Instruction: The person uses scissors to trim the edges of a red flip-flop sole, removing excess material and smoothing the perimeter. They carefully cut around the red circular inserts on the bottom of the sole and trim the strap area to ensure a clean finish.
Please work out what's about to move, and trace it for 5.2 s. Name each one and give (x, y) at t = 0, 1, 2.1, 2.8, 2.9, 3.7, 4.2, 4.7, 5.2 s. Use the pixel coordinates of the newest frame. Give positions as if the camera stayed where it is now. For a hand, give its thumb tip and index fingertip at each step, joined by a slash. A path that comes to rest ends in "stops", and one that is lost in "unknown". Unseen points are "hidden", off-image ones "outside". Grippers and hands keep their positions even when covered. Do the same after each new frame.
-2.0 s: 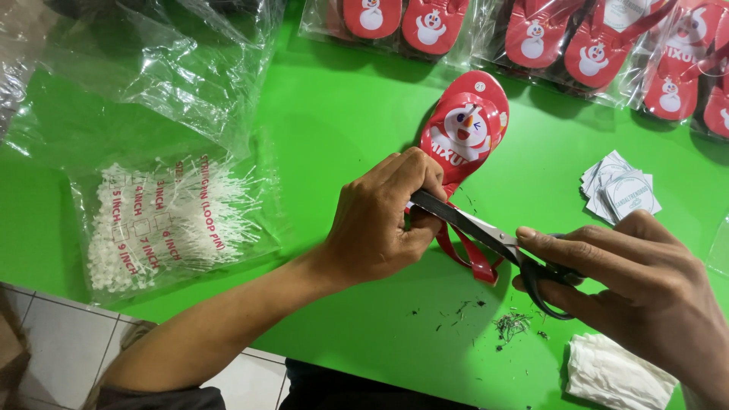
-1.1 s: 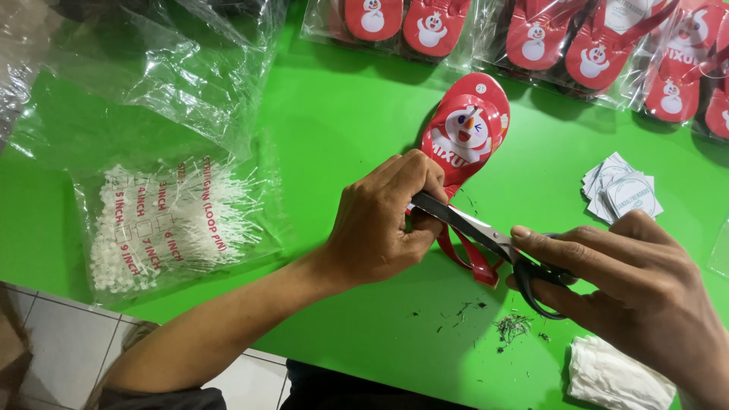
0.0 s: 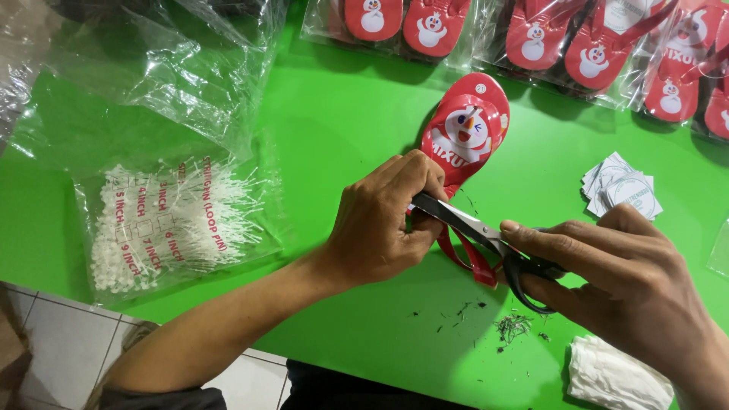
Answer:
black-handled scissors: (499, 240) (563, 263) (553, 272) (536, 263) (533, 262) (531, 259) (549, 245) (623, 242) (599, 244)
red flip-flop with plain strap and black sole: (462, 227) (464, 215) (462, 219) (462, 222) (462, 222) (465, 223) (469, 219) (494, 219) (478, 210)
left hand: (424, 212)/(433, 198) (404, 191)/(412, 176) (407, 197)/(417, 183) (412, 200)/(421, 188) (413, 201)/(421, 188) (413, 202)/(422, 188) (410, 196)/(416, 182) (438, 211)/(428, 178) (459, 217)/(447, 193)
right hand: (516, 280)/(507, 232) (561, 313)/(575, 253) (559, 321)/(562, 265) (544, 313)/(542, 257) (545, 309)/(540, 254) (549, 299)/(539, 247) (545, 297)/(554, 235) (595, 273)/(615, 237) (572, 275)/(591, 230)

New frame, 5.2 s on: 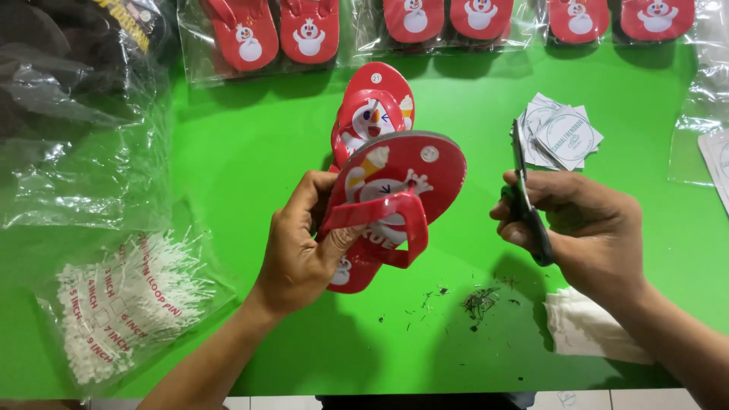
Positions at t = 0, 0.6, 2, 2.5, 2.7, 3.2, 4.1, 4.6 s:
black-handled scissors: (525, 200) (493, 220) (513, 237) (508, 235) (517, 233) (513, 232) (509, 233) (505, 233)
left hand: (367, 222)/(356, 199) (385, 243)/(352, 171) (354, 221)/(337, 204) (352, 219)/(335, 205) stops
right hand: (508, 240)/(515, 188) (490, 264)/(479, 204) (531, 261)/(523, 220) (531, 258)/(515, 220) (532, 256)/(522, 218) (529, 243)/(521, 218) (530, 254)/(514, 218) (529, 256)/(509, 219)

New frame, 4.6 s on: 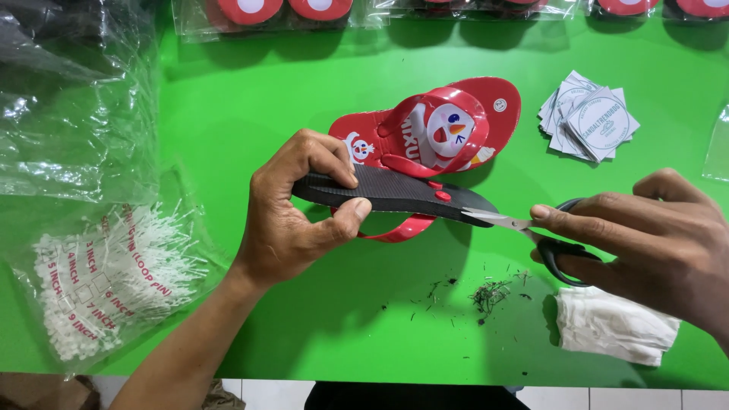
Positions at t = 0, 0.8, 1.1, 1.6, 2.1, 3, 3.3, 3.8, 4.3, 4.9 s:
black-handled scissors: (526, 227) (523, 226) (522, 225) (518, 224) (512, 222) (505, 220) stops
right hand: (550, 253)/(533, 213) (548, 250)/(535, 213) (552, 254)/(535, 212) (549, 252)/(530, 211) (544, 254)/(525, 213) (539, 253)/(519, 211) (536, 252)/(517, 213) stops

